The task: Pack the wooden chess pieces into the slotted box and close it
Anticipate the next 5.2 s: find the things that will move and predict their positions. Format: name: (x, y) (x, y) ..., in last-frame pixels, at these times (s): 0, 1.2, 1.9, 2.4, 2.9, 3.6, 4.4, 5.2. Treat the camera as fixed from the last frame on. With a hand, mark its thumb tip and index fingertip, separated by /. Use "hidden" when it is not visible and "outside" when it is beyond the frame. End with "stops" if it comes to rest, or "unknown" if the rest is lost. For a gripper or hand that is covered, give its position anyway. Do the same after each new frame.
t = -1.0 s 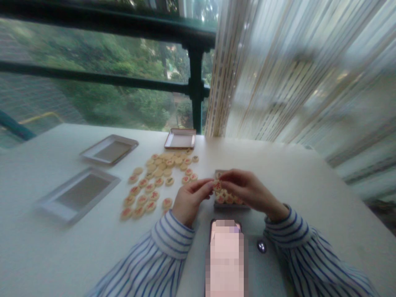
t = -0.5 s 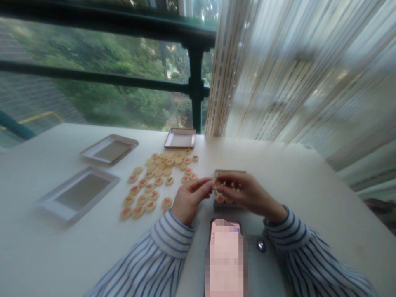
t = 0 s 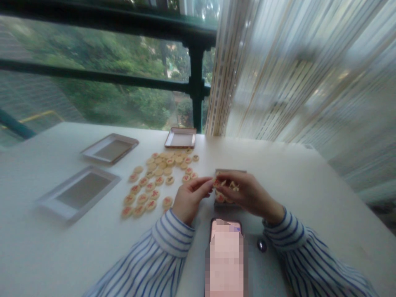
right hand: (218, 189)/(216, 186) (224, 188)/(223, 189) (222, 190)/(225, 192) (223, 191)/(226, 193) stops

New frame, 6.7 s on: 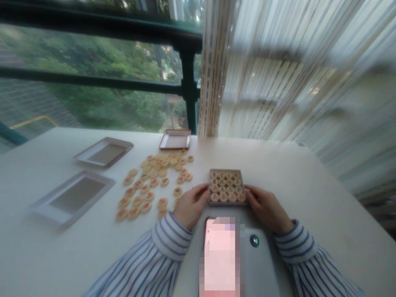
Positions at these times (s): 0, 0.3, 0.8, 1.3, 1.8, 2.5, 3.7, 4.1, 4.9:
left hand: (212, 193)/(213, 186) (213, 193)/(214, 187) (210, 193)/(211, 187) (209, 192)/(209, 186) (209, 193)/(210, 190) (203, 196)/(203, 190) (164, 216)/(165, 209) stops
right hand: (247, 193)/(240, 188) (247, 192)/(240, 187) (246, 194)/(240, 187) (247, 193)/(241, 187) (248, 193)/(244, 188) (251, 190)/(247, 187) (205, 200)/(204, 202) (190, 207)/(189, 207) (192, 210)/(189, 208)

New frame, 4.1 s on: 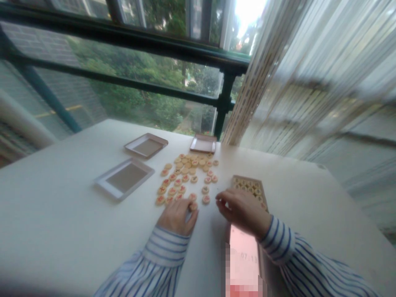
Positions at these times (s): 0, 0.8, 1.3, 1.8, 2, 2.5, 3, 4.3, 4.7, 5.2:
round wooden chess piece: (193, 207) (196, 207) (200, 207) (214, 201) (222, 198) (238, 191) (247, 189) (242, 182) (242, 185) (248, 186)
left hand: (194, 208)/(194, 205) (196, 207)/(197, 203) (199, 209)/(198, 208) (214, 205)/(213, 201) (221, 202)/(221, 197) (237, 195)/(238, 189) (246, 194)/(248, 188) (240, 186)/(239, 181) (240, 187)/(240, 184) (232, 181)/(231, 180)
right hand: (220, 203)/(217, 203) (221, 206)/(218, 204) (232, 204)/(227, 201) (244, 200)/(240, 197) (249, 197)/(244, 197) (259, 195)/(254, 194) (260, 194)/(256, 192) (246, 190)/(241, 181) (247, 191)/(244, 186) (251, 189)/(247, 186)

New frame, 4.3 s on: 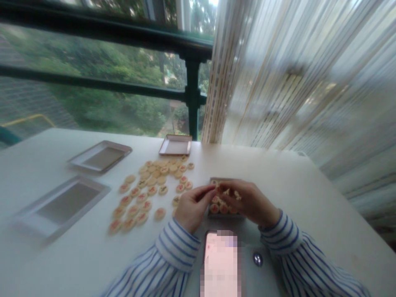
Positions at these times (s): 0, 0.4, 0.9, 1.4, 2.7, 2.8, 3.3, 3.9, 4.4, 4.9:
round wooden chess piece: (217, 188) (218, 191) (224, 191) (225, 196) stops
left hand: (215, 193)/(216, 186) (215, 193)/(217, 189) (207, 187)/(207, 186) stops
right hand: (221, 197)/(216, 187) (222, 198)/(219, 192) (228, 195)/(225, 191) (229, 197)/(227, 196) (227, 200)/(230, 202) stops

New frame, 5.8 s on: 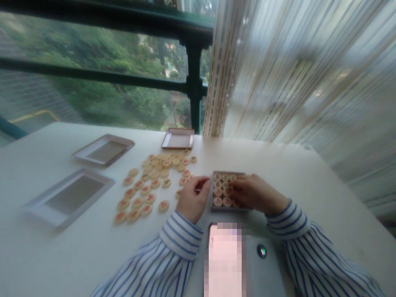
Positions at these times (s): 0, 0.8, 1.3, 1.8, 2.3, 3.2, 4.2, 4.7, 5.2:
round wooden chess piece: hidden hidden hidden hidden hidden (191, 179) (191, 179) (192, 175) (199, 175)
left hand: (211, 182)/(211, 181) (211, 183)/(211, 181) (211, 182)/(211, 181) (211, 182)/(211, 181) (201, 174)/(199, 171) (192, 177)/(193, 169) (192, 181)/(188, 183) (193, 178)/(195, 175) (200, 176)/(202, 173)
right hand: (230, 193)/(231, 193) (231, 202)/(232, 202) (230, 204)/(232, 203) (233, 196)/(236, 197) (239, 179)/(235, 179) (221, 165)/(217, 165) (217, 173)/(214, 171) (218, 172)/(215, 171) (223, 172)/(220, 169)

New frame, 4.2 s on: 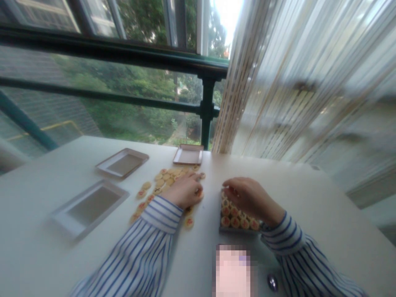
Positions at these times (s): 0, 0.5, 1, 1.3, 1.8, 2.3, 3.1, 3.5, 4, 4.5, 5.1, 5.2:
round wooden chess piece: (200, 195) (202, 191) (208, 191) (212, 192) (225, 194) (230, 196) (233, 194) (236, 189) (235, 184) stops
left hand: (201, 197)/(197, 199) (202, 194)/(204, 191) (210, 192)/(211, 189) (214, 193)/(216, 191) (226, 199)/(228, 197) (231, 202)/(234, 198) (232, 200)/(234, 188) (236, 198)/(232, 183) (238, 193)/(232, 182) (234, 187)/(230, 180) (231, 184)/(231, 181) (231, 184)/(232, 181)
right hand: (226, 191)/(223, 189) (227, 190)/(224, 188) (232, 191)/(229, 187) (237, 191)/(233, 187) (245, 192)/(244, 195) (241, 194)/(241, 198) (236, 196)/(235, 195) (240, 190)/(237, 186) (239, 188)/(237, 184) (239, 190)/(233, 180) (237, 193)/(234, 186) (237, 194)/(233, 186)

